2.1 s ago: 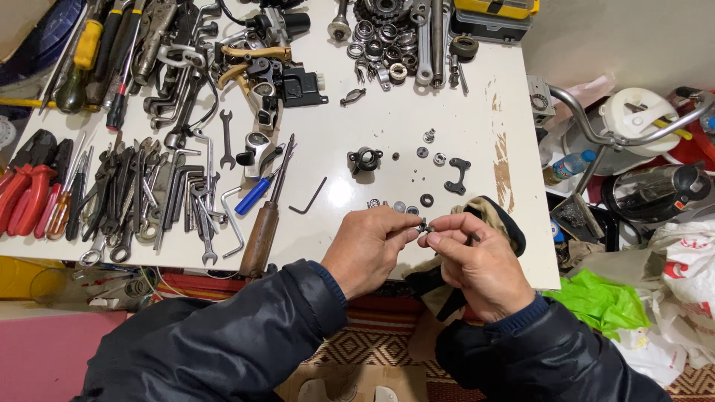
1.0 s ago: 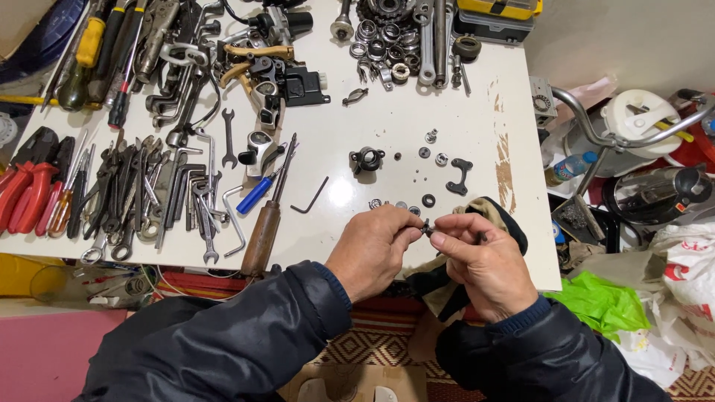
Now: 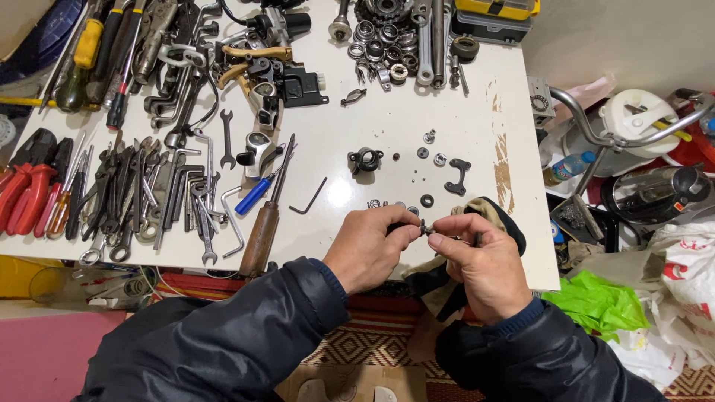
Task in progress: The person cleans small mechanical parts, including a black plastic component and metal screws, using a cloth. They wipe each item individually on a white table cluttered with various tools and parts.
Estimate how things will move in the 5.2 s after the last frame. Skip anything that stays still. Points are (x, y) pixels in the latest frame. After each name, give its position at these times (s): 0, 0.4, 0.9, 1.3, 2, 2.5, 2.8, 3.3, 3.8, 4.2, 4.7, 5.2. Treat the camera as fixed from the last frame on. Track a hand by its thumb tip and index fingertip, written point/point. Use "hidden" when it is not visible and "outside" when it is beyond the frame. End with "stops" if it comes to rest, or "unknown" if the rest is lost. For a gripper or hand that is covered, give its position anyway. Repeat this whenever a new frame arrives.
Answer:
black plastic lever component: (420, 228) (414, 231) hidden hidden hidden hidden (401, 219) (391, 195) (396, 191) (409, 197) (382, 169) (316, 101)
small metal screw: (429, 231) (425, 234) (423, 236) (422, 232) (424, 235) (419, 236) (413, 234) (415, 232) (416, 225) stops
dark hex key: hidden hidden hidden hidden hidden hidden hidden hidden hidden (507, 185) (495, 174) (360, 222)
left hand: (413, 227)/(419, 225) (410, 221)/(417, 220) (414, 234)/(417, 231) (415, 235)/(414, 232) (415, 237)/(416, 236) (410, 238)/(409, 235) (396, 221)/(397, 210) (384, 204)/(384, 195) (389, 199)/(387, 193) (403, 202)/(397, 196) (373, 173)/(373, 166) (305, 115)/(308, 100)
right hand: (426, 236)/(436, 226) (427, 238)/(433, 227) (421, 237)/(425, 231) (416, 243)/(424, 224) (415, 244)/(423, 229) (421, 243)/(422, 230) (422, 236)/(415, 224) (423, 231)/(415, 218) (523, 180)/(513, 173) (504, 190)/(505, 183) (490, 181)/(497, 171) (355, 198)/(365, 196)

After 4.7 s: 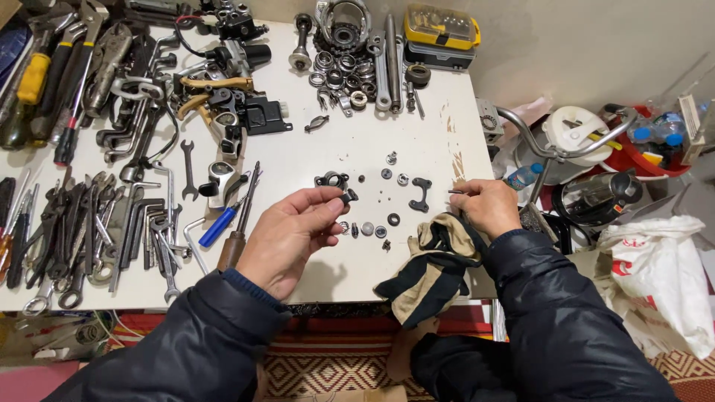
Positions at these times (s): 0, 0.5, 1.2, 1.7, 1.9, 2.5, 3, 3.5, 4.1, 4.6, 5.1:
black plastic lever component: (349, 197) (280, 136) (307, 156) (369, 193) (382, 202) hidden hidden (431, 244) hidden hidden (419, 232)
black and beige cloth: (433, 267) (433, 267) (433, 267) (428, 275) (469, 271) (431, 264) (468, 228) (459, 252) (453, 273) (448, 290) (461, 242)
dark hex key: (456, 192) (329, 249) (298, 238) stops
left hand: (340, 201)/(340, 193) (269, 151)/(272, 135) (297, 169)/(300, 156) (360, 201)/(361, 187) (368, 212)/(372, 199) (410, 253)/(387, 243) (401, 234)/(404, 214) (423, 247)/(420, 233) (435, 257)/(411, 249) (420, 281)/(405, 270) (410, 239)/(404, 238)
right hand: (453, 198)/(458, 188) (325, 224)/(334, 222) (312, 229)/(326, 215) (449, 286)/(446, 258) (502, 275)/(485, 248) (431, 252)/(433, 215) (457, 224)/(450, 217) (465, 208)/(458, 209) (459, 241)/(444, 212) (457, 272)/(428, 235) (489, 217)/(466, 192)

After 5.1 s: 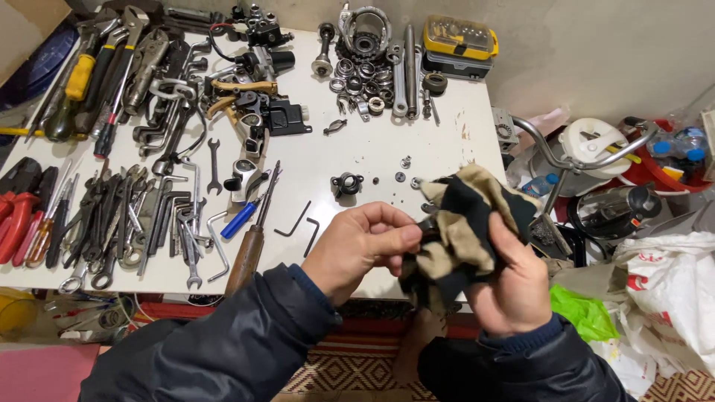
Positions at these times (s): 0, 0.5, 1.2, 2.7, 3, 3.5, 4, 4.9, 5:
black plastic lever component: (426, 229) (428, 232) hidden hidden hidden (430, 231) (423, 237) (412, 246) hidden
black and beige cloth: (464, 234) (452, 243) (450, 261) (454, 251) (465, 232) (475, 230) (446, 241) (456, 247) (447, 248)
left hand: (417, 235)/(411, 234) (422, 236)/(417, 241) (430, 257)/(424, 260) (428, 256)/(439, 240) (418, 246)/(425, 234) (419, 244)/(426, 221) (427, 246)/(430, 247) (410, 232)/(417, 240) (419, 241)/(422, 250)
right hand: (493, 218)/(472, 193) (460, 227)/(452, 200) (455, 245)/(440, 212) (458, 232)/(447, 210) (451, 244)/(454, 195) (484, 217)/(482, 184) (437, 251)/(449, 241) (458, 251)/(476, 195) (440, 252)/(447, 224)

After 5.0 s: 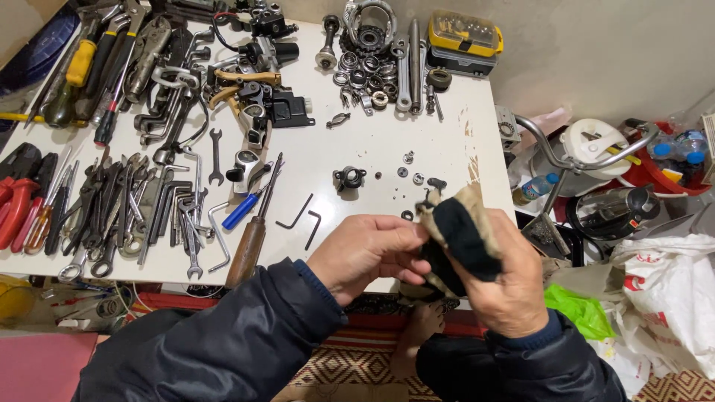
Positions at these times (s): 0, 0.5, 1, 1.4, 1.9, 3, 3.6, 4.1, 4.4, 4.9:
black plastic lever component: hidden hidden hidden hidden (423, 264) hidden (431, 230) (436, 237) stops
black and beige cloth: (458, 240) (445, 266) (432, 269) (454, 262) (462, 257) (457, 244) (461, 243) (461, 249) stops
left hand: (426, 235)/(428, 244) (431, 257)/(427, 276) (419, 266)/(418, 278) (438, 259)/(426, 277) (429, 251)/(436, 259) (424, 254)/(431, 249) (428, 241)/(435, 229) (435, 250)/(436, 238) (437, 256)/(440, 248) (436, 255)/(435, 243)
right hand: (447, 246)/(454, 218) (439, 264)/(436, 254) (433, 277)/(423, 239) (448, 266)/(445, 229) (459, 255)/(458, 210) (446, 240)/(440, 215) (469, 229)/(444, 206) (477, 227)/(455, 208) (458, 246)/(460, 227) (455, 240)/(452, 220)

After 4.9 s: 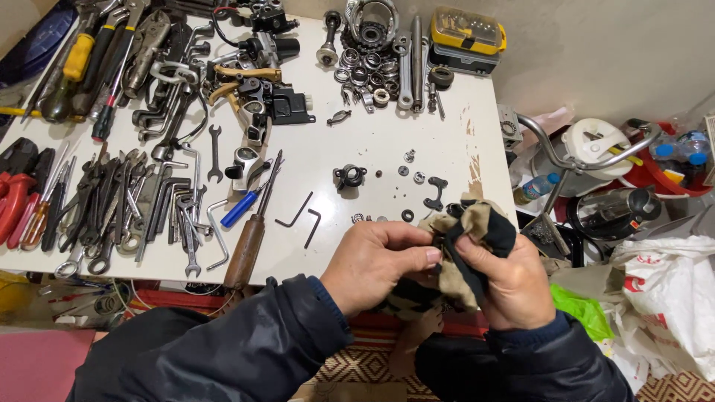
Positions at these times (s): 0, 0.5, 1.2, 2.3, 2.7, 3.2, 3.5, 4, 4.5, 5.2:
black and beige cloth: (465, 251) (465, 251) (465, 261) (469, 252) (459, 266) (454, 264) (460, 256) (461, 272) (467, 259) (460, 261)
left hand: (437, 256)/(436, 244) (435, 249)/(442, 241) (440, 265)/(442, 251) (430, 243)/(433, 221) (439, 259)/(440, 246) (438, 252)/(440, 242) (434, 246)/(437, 237) (438, 255)/(445, 249) (441, 260)/(446, 245) (436, 259)/(437, 254)
right hand: (457, 241)/(453, 221) (477, 231)/(460, 213) (468, 254)/(470, 250) (475, 232)/(476, 221) (459, 244)/(457, 254) (466, 231)/(458, 222) (460, 236)/(462, 228) (463, 252)/(462, 257) (459, 248)/(458, 255) (455, 244)/(453, 249)

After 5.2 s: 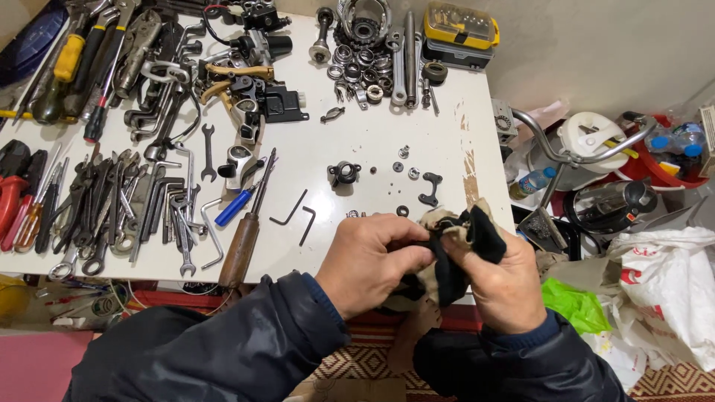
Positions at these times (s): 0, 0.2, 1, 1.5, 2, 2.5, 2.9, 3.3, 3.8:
black and beige cloth: (454, 255) (456, 255) (459, 252) (457, 250) (459, 250) (459, 248) (465, 246) (456, 249) (463, 246)
left hand: (428, 252)/(430, 248) (434, 265)/(436, 230) (427, 250)/(425, 253) (429, 243)/(415, 260) (427, 247)/(419, 249) (426, 248)/(418, 250) (434, 249)/(435, 241) (426, 241)/(427, 233) (433, 250)/(435, 248)
right hand: (448, 238)/(447, 243) (457, 231)/(457, 239) (451, 246)/(461, 239) (446, 246)/(453, 228) (453, 241)/(465, 225) (448, 241)/(451, 224) (451, 241)/(470, 221) (459, 236)/(449, 208) (472, 231)/(451, 212)

